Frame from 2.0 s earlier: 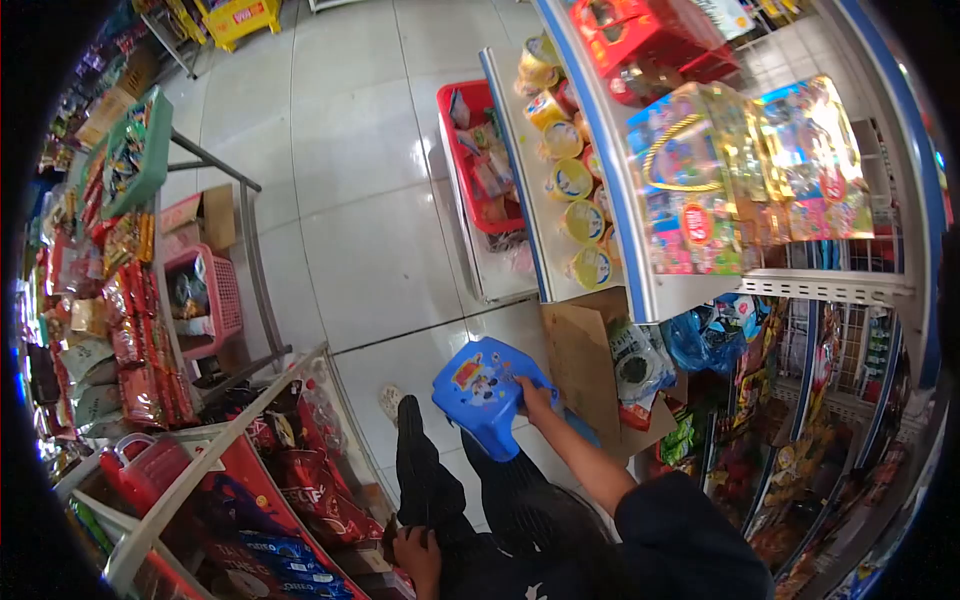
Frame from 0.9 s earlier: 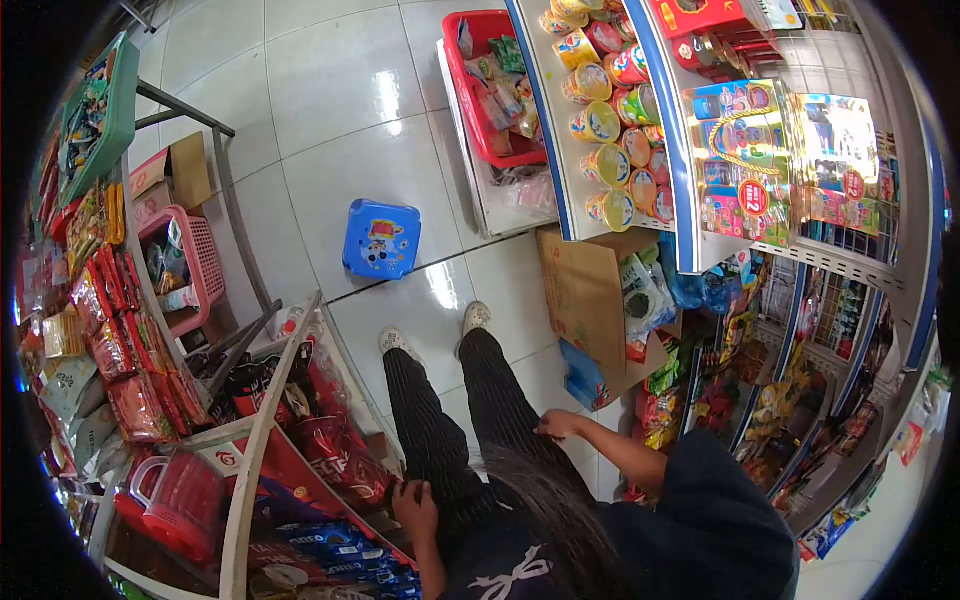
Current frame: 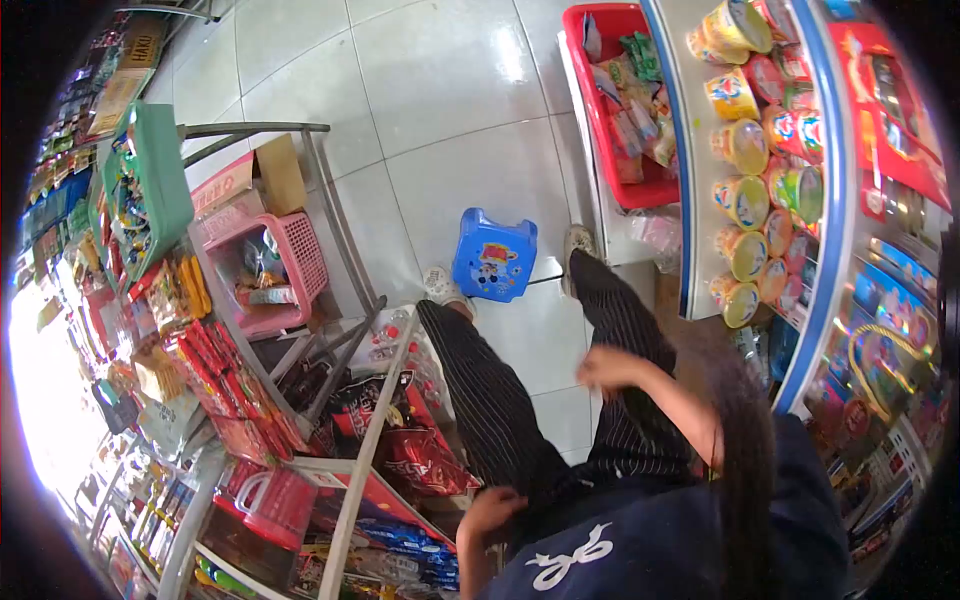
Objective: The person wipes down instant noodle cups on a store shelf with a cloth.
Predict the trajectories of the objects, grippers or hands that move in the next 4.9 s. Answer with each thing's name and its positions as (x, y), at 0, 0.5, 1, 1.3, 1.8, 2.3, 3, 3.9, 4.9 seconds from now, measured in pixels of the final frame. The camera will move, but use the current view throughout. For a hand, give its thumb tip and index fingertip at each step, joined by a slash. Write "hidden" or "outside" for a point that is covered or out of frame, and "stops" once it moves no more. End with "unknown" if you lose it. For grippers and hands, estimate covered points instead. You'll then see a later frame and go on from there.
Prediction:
blue plastic stool: (494, 256) (490, 261) (503, 253) (501, 267) (526, 254) (536, 271) stops
brown cloth: (423, 316) (412, 182) (456, 166) (498, 222) (470, 277) (436, 323) (541, 285) (642, 203) (625, 225)
left hand: (527, 501)/(518, 505) (400, 165)/(407, 171) (460, 145)/(459, 130) (488, 218)/(477, 222) (454, 258)/(440, 264) (440, 293)/(418, 294) (571, 273)/(545, 249) (703, 332)/(736, 302) (647, 436)/(669, 437)
right hand: (580, 378)/(584, 383) (487, 254)/(473, 234) (491, 265)/(500, 268) (507, 260)/(512, 256) (497, 256)/(495, 252) (507, 253)/(507, 235) (616, 452)/(603, 457) (650, 210)/(642, 194) (630, 234)/(630, 213)

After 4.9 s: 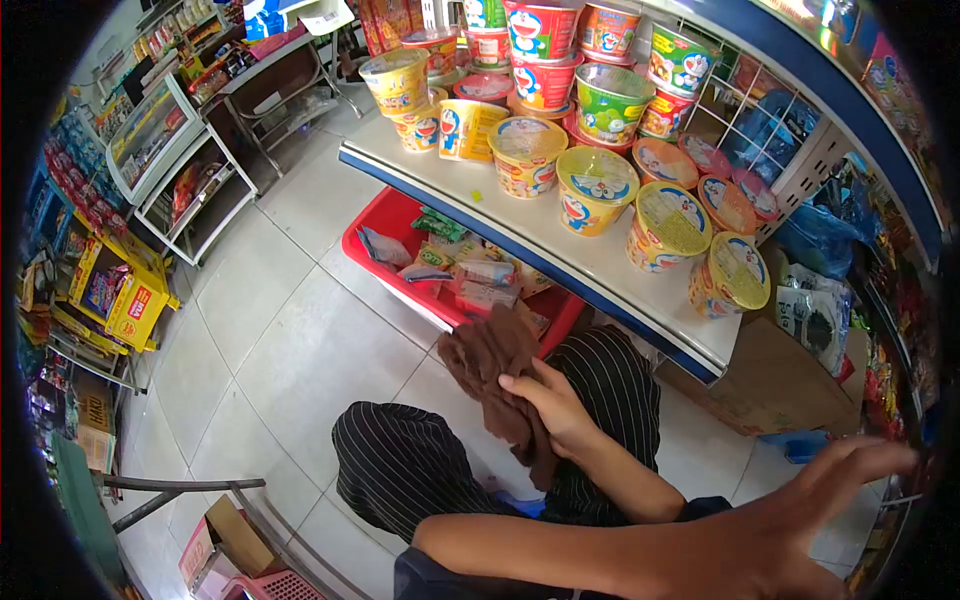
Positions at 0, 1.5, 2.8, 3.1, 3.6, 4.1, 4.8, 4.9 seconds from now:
brown cloth: (495, 375) (481, 374) (424, 118) (355, 168) (374, 161) (384, 156) (419, 141) (453, 171)
yellow noodle cup: (471, 130) (447, 148) (417, 207) (370, 192) (379, 186) (387, 198) (372, 163) (393, 162)
right hand: (505, 377)/(493, 356) (497, 371)/(490, 361) (420, 117)/(428, 100) (359, 177)/(360, 156) (378, 171)/(379, 143) (394, 167)/(392, 138) (394, 164)/(435, 104) (435, 121)/(465, 89)

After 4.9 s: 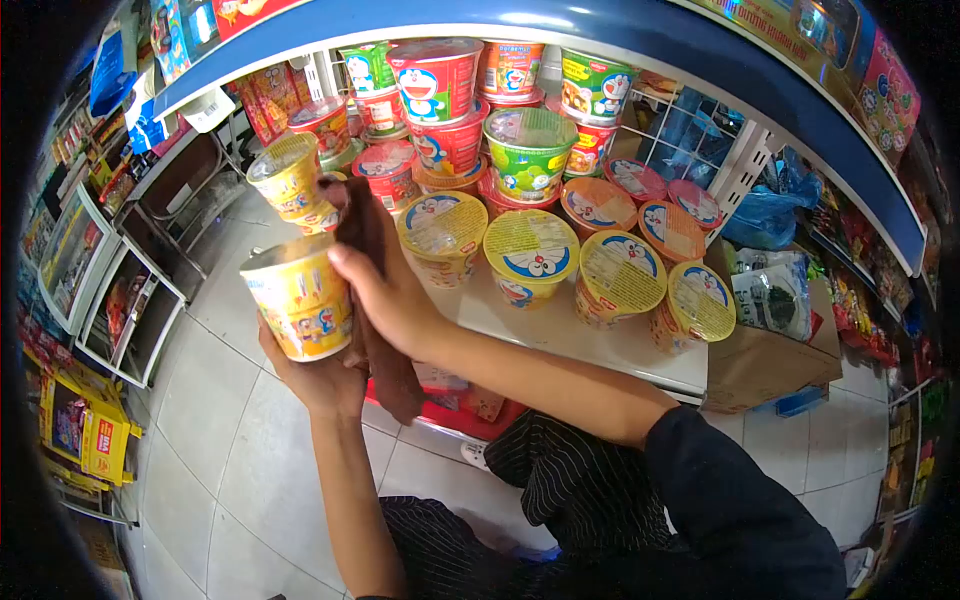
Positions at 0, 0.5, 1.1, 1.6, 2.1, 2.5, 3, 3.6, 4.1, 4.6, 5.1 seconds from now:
brown cloth: (372, 300) (356, 262) (534, 118) (525, 89) (602, 142) (457, 379) (317, 442) (243, 379) (224, 438) (308, 366) (211, 369)
yellow noodle cup: (303, 300) (314, 307) (361, 241) (364, 235) (372, 221) stops
orange noodle cup: (511, 69) (511, 69) (501, 47) (492, 29) (539, 66) (395, 249) (177, 447) (205, 437) (209, 436) (288, 400) (218, 430)
left hand: (263, 316)/(299, 270) (296, 300)/(307, 287) (394, 255)/(340, 252) (382, 269)/(333, 260) (365, 271)/(320, 264) (445, 309)/(356, 234) (156, 466)/(176, 421) (175, 464)/(196, 419) (210, 447)/(219, 406) (290, 401)/(287, 396) (220, 434)/(220, 402)
right hand: (335, 251)/(362, 187) (329, 250)/(340, 205) (476, 59)/(487, 27) (514, 6)/outside (582, 55)/(588, 41) (445, 325)/(417, 306) (277, 408)/(281, 405) (240, 339)/(225, 354) (260, 466)/(235, 442) (245, 304)/(235, 327) (234, 430)/(212, 371)

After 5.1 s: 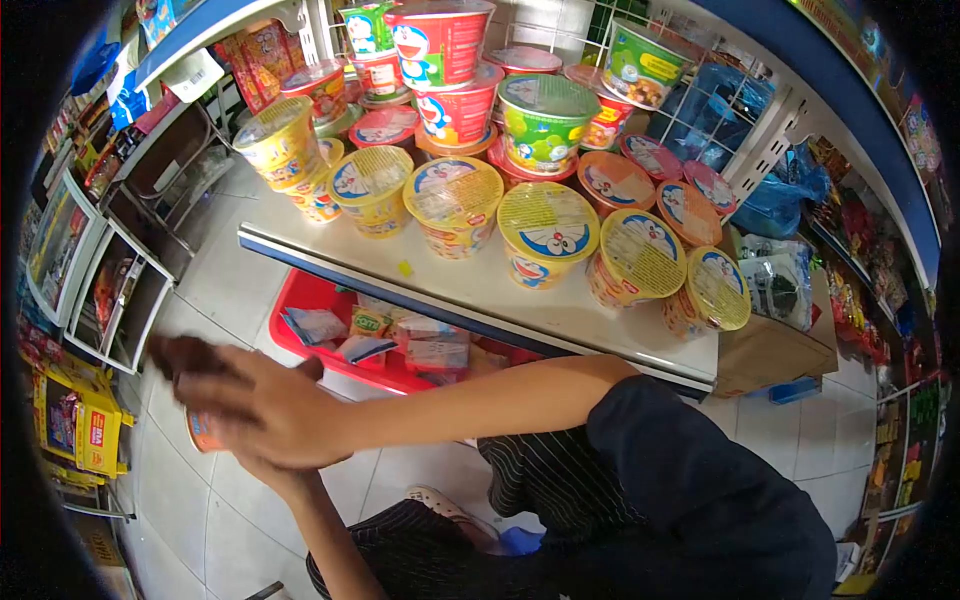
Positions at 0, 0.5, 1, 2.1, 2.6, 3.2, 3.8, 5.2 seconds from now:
brown cloth: (195, 363) (289, 386) (279, 355) (260, 406) (233, 408) (231, 411) (231, 426) (339, 457)
orange noodle cup: (207, 427) (232, 418) (218, 389) (278, 451) (274, 457) (198, 447) (216, 468) (194, 469)
left hand: (209, 433)/(208, 395) (236, 448)/(212, 410) (207, 421)/(194, 400) (222, 443)/(227, 415) (208, 444)/(209, 414) (217, 463)/(196, 435) (191, 486)/(195, 431) (183, 525)/(172, 439)
right hand: (224, 432)/(197, 365) (213, 351)/(186, 319) (223, 332)/(211, 301) (258, 439)/(249, 399) (246, 446)/(244, 406) (262, 476)/(240, 399) (215, 456)/(189, 376) (246, 468)/(300, 446)

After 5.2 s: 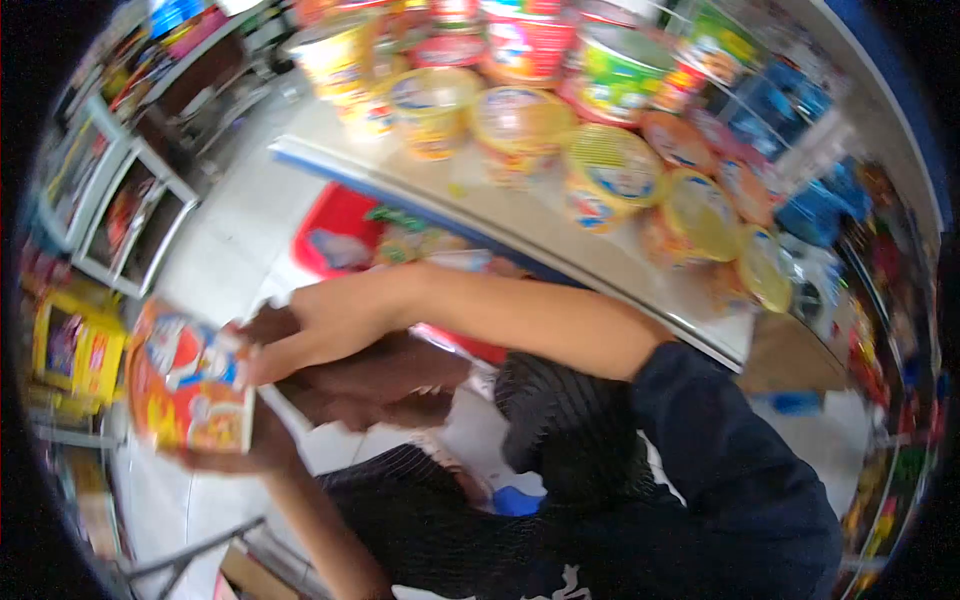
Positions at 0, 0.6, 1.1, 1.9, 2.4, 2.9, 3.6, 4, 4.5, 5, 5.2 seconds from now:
brown cloth: (360, 378) (377, 279) (370, 331) (273, 345) (248, 238) (358, 356) (288, 303) (249, 271) (238, 282) (342, 238) (305, 244)
orange noodle cup: (190, 382) (256, 392) (268, 309) (170, 356) (223, 317) (284, 285) (236, 348) (283, 358) (365, 371) (420, 386) (396, 371)
left hand: (168, 446)/(171, 348) (176, 414)/(200, 309) (336, 362)/(216, 291) (145, 400)/(164, 320) (292, 331)/(195, 319) (337, 318)/(222, 299) (190, 437)/(200, 372) (197, 434)/(221, 360) (267, 416)/(296, 359) (311, 413)/(338, 365) (259, 416)/(288, 374)
right hand: (252, 378)/(315, 364) (299, 243)/(319, 255) (293, 219)/(277, 247) (247, 329)/(244, 310) (247, 210)/(224, 251) (297, 162)/(257, 206) (279, 233)/(254, 243) (272, 306)/(245, 262) (274, 233)/(244, 251) (504, 118)/(325, 134) (325, 203)/(284, 218)

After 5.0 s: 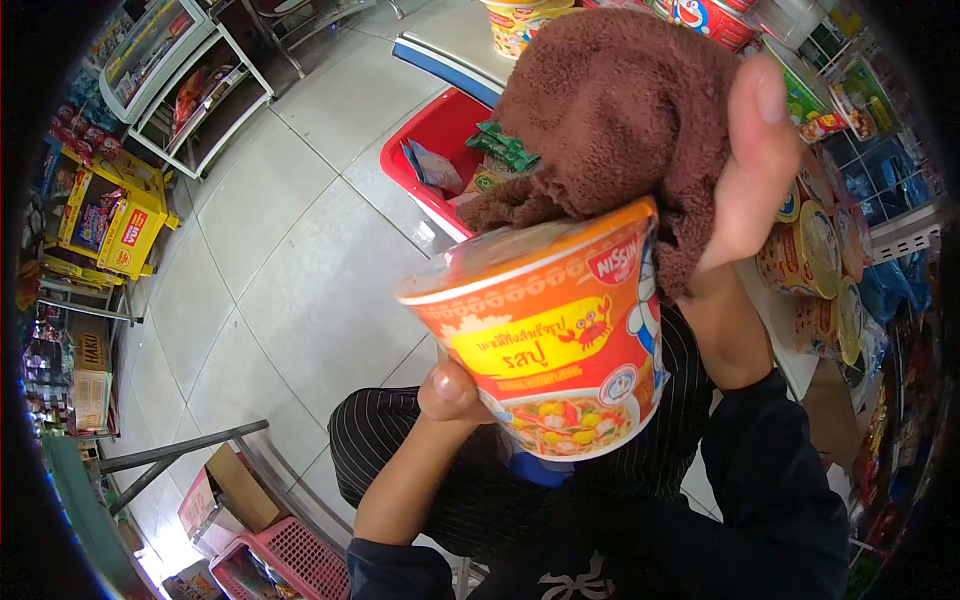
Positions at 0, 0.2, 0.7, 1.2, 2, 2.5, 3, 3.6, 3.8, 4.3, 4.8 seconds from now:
brown cloth: (615, 127) (579, 110) (462, 161) (466, 170) (464, 167) (474, 137) (666, 158) (799, 279) (909, 314) hidden hidden
orange noodle cup: (547, 333) (517, 309) (509, 299) (502, 313) (496, 306) (447, 278) (443, 109) (467, 66) (473, 68) (467, 84) (452, 92)
left hand: (410, 335)/(444, 285) (334, 325)/(376, 282) (334, 324)/(374, 288) (318, 323)/(361, 296) (298, 303)/(358, 294) (324, 258)/(437, 212) (453, 123)/(406, 115) (507, 89)/(438, 79) (507, 89)/(447, 70) (483, 94)/(439, 85) (459, 111)/(421, 102)
right hand: (845, 118)/(668, 9) (669, 76)/(538, 70) (625, 145)/(476, 160) (625, 115)/(492, 149) (610, 83)/(491, 138) (437, 156)/(445, 175) (666, 249)/(603, 142) (844, 271)/(846, 286) unknown

